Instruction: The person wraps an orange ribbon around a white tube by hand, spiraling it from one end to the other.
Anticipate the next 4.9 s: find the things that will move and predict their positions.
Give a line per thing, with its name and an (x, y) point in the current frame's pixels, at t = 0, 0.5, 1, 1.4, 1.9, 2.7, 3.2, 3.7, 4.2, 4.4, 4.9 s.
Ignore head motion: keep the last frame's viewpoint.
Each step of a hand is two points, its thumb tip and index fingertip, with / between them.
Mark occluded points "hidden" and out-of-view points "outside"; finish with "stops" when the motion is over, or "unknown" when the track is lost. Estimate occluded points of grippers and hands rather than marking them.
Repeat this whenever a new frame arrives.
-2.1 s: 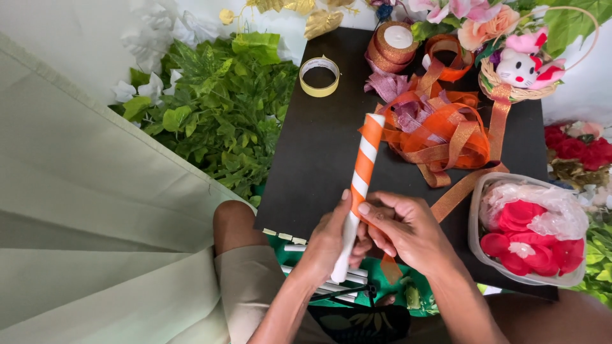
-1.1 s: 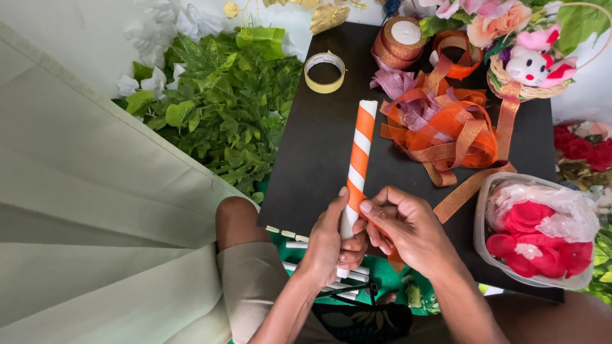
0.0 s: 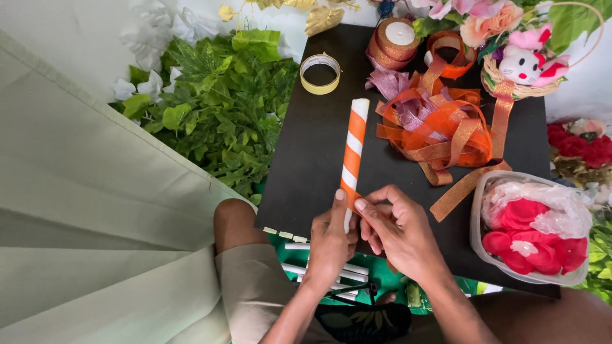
white tube with orange stripes: (349, 180) (352, 178) (356, 178) (358, 177) (348, 172) (357, 174) (355, 175) (357, 173) (353, 171) (360, 172) (348, 167)
orange ribbon: (350, 194) (352, 199) (358, 169) (360, 166) (349, 164) (358, 169) (356, 170) (358, 169) (353, 171) (360, 172) (348, 167)
left hand: (343, 191)/(351, 233) (340, 188)/(348, 231) (344, 190)/(348, 234) (346, 196)/(363, 234) (335, 190)/(347, 227) (344, 190)/(355, 234) (344, 197)/(361, 240) (343, 193)/(355, 231) (342, 196)/(357, 233) (348, 200)/(372, 241) (337, 197)/(352, 236)
right hand: (358, 204)/(360, 212) (357, 207)/(362, 223) (357, 212)/(346, 217) (356, 205)/(346, 207) (354, 207)/(358, 222) (355, 210)/(346, 213) (353, 208)/(353, 217) (357, 209)/(363, 225) (354, 210)/(349, 220) (356, 209)/(349, 213) (354, 210)/(361, 225)

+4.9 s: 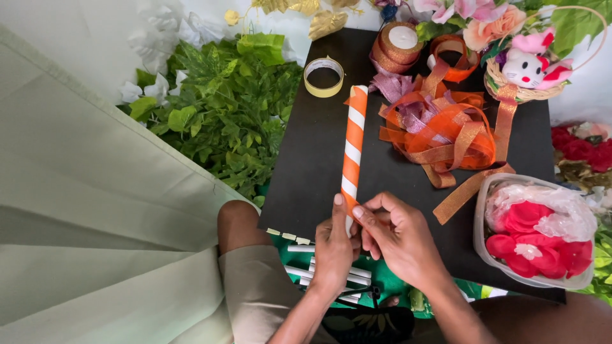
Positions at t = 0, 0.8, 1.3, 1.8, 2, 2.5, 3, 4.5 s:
white tube with orange stripes: (351, 169) (358, 171) (363, 174) (352, 172) (352, 171) (357, 167) (364, 167) (357, 162)
orange ribbon: (351, 169) (358, 172) (363, 175) (352, 173) (352, 172) (356, 174) (363, 176) (356, 181)
left hand: (339, 198)/(354, 238) (343, 196)/(351, 237) (350, 201)/(371, 245) (340, 199)/(354, 241) (338, 198)/(352, 239) (341, 196)/(349, 237) (353, 204)/(373, 247) (350, 200)/(353, 201)
right hand: (356, 212)/(364, 227) (356, 214)/(350, 219) (357, 211)/(355, 220) (357, 213)/(364, 226) (357, 214)/(360, 230) (357, 216)/(358, 223) (361, 213)/(357, 224) (360, 220)/(351, 220)

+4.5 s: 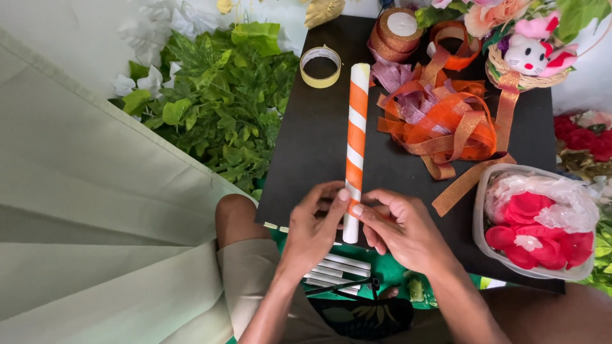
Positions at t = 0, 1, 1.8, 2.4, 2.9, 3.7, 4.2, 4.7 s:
white tube with orange stripes: (356, 154) (326, 162) (318, 169) (306, 176) (305, 180) (300, 185) (300, 189) (305, 183)
orange ribbon: (355, 173) (332, 180) (329, 182) (306, 176) (305, 180) (304, 186) (306, 190) (306, 183)
left hand: (348, 193)/(352, 194) (343, 190)/(346, 199) (343, 185)/(352, 193) (350, 189)/(352, 195) (348, 191)/(353, 192) (349, 187)/(347, 189) (350, 189)/(348, 187) (351, 172)/(347, 182)
right hand: (358, 212)/(350, 213) (360, 213)/(358, 218) (361, 212)/(362, 214) (357, 209)/(358, 206) (364, 206)/(365, 204) (364, 199)/(368, 197) (368, 198)/(368, 197) (368, 190)/(369, 187)

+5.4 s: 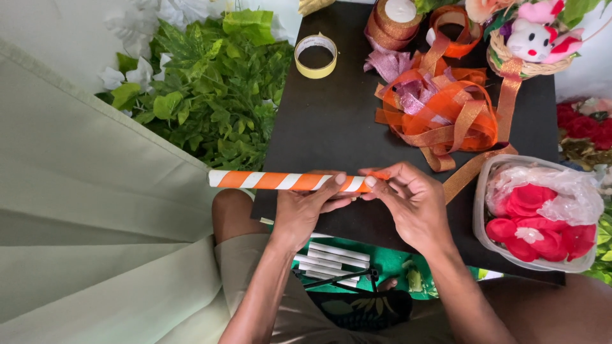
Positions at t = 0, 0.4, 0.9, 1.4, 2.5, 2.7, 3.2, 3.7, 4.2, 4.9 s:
white tube with orange stripes: (292, 182) (290, 186) (290, 190) (289, 186) (296, 187) (296, 189) (299, 190) (299, 193) (298, 190) (279, 185)
orange ribbon: (305, 182) (307, 186) (308, 190) (307, 186) (296, 187) (296, 189) (299, 190) (299, 193) (298, 190) (279, 185)
left hand: (348, 177)/(345, 174) (345, 183)/(343, 175) (345, 190)/(345, 179) (346, 191)/(344, 174) (364, 190)/(348, 202) (362, 191)/(353, 200) (368, 197)/(356, 204) (366, 197)/(354, 205) (359, 194)/(353, 200) (343, 177)/(304, 189)
right hand: (369, 182)/(369, 179) (368, 181)/(370, 179) (371, 185)/(372, 184) (371, 186)/(372, 182) (371, 190)/(374, 184) (372, 190)/(374, 182) (372, 193)/(371, 172) (370, 194)/(367, 178) (369, 187)/(368, 174) (302, 238)/(299, 240)

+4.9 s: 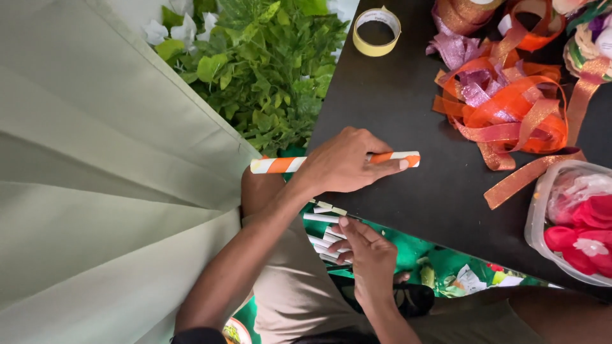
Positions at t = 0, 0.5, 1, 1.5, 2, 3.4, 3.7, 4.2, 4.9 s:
white tube with orange stripes: (336, 162) (337, 166) (341, 169) (363, 177) (365, 182) (369, 182) (369, 181) (366, 178) (363, 182)
orange ribbon: (336, 162) (337, 166) (341, 169) (363, 177) (365, 182) (369, 182) (369, 181) (366, 178) (363, 182)
small piece of masking tape: (339, 211) (338, 211) (400, 228) (447, 184) (444, 191) (447, 186) (448, 184) (447, 179) (446, 187)
left hand: (407, 161)/(363, 170) (411, 165)/(362, 170) (418, 172)/(371, 180) (436, 187)/(402, 196) (439, 191)/(410, 204) (442, 189)/(416, 203) (442, 188)/(417, 201) (441, 185)/(417, 196) (436, 197)/(415, 196)
right hand: (343, 220)/(338, 221) (344, 215)/(341, 221) (406, 234)/(410, 231) (455, 189)/(451, 190) (450, 194)/(452, 193) (452, 190)/(447, 182) (451, 196)/(442, 182) (449, 189)/(441, 174) (449, 188)/(436, 183)

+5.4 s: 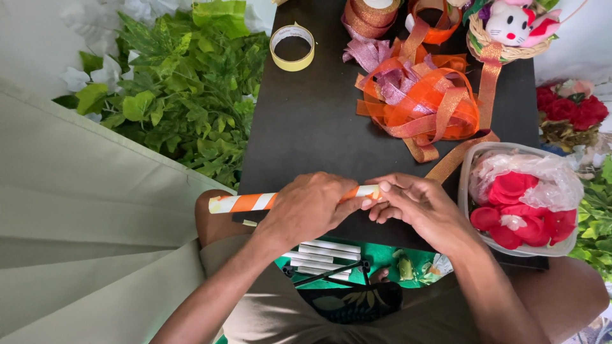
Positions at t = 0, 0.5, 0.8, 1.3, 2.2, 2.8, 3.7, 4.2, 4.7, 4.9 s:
white tube with orange stripes: (295, 199) (294, 201) (294, 197) (297, 197) (296, 199) (284, 203) (296, 202) (307, 196) (338, 194) (334, 204)
orange ribbon: (295, 199) (294, 201) (294, 197) (297, 197) (296, 199) (284, 203) (296, 202) (299, 193) (334, 189) (330, 199)
small piece of masking tape: (373, 191) (372, 191) (373, 189) (377, 187) (376, 191) (365, 206) hidden hidden hidden hidden
left hand: (361, 202)/(348, 203) (362, 201)/(341, 214) (363, 201)/(339, 209) (365, 200)/(356, 184) (365, 201)/(344, 207) (354, 210)/(341, 219) (364, 218)/(339, 223) (368, 227)/(345, 221) (301, 191)/(269, 178) (283, 157)/(280, 141)
right hand: (378, 189)/(365, 191) (374, 200)/(364, 192) (375, 201)/(364, 186) (381, 192)/(368, 186) (375, 200)/(365, 198) (368, 214)/(358, 219) (373, 212)/(368, 219) (378, 214)/(367, 219) (391, 247)/(390, 232) (387, 255)/(392, 239)

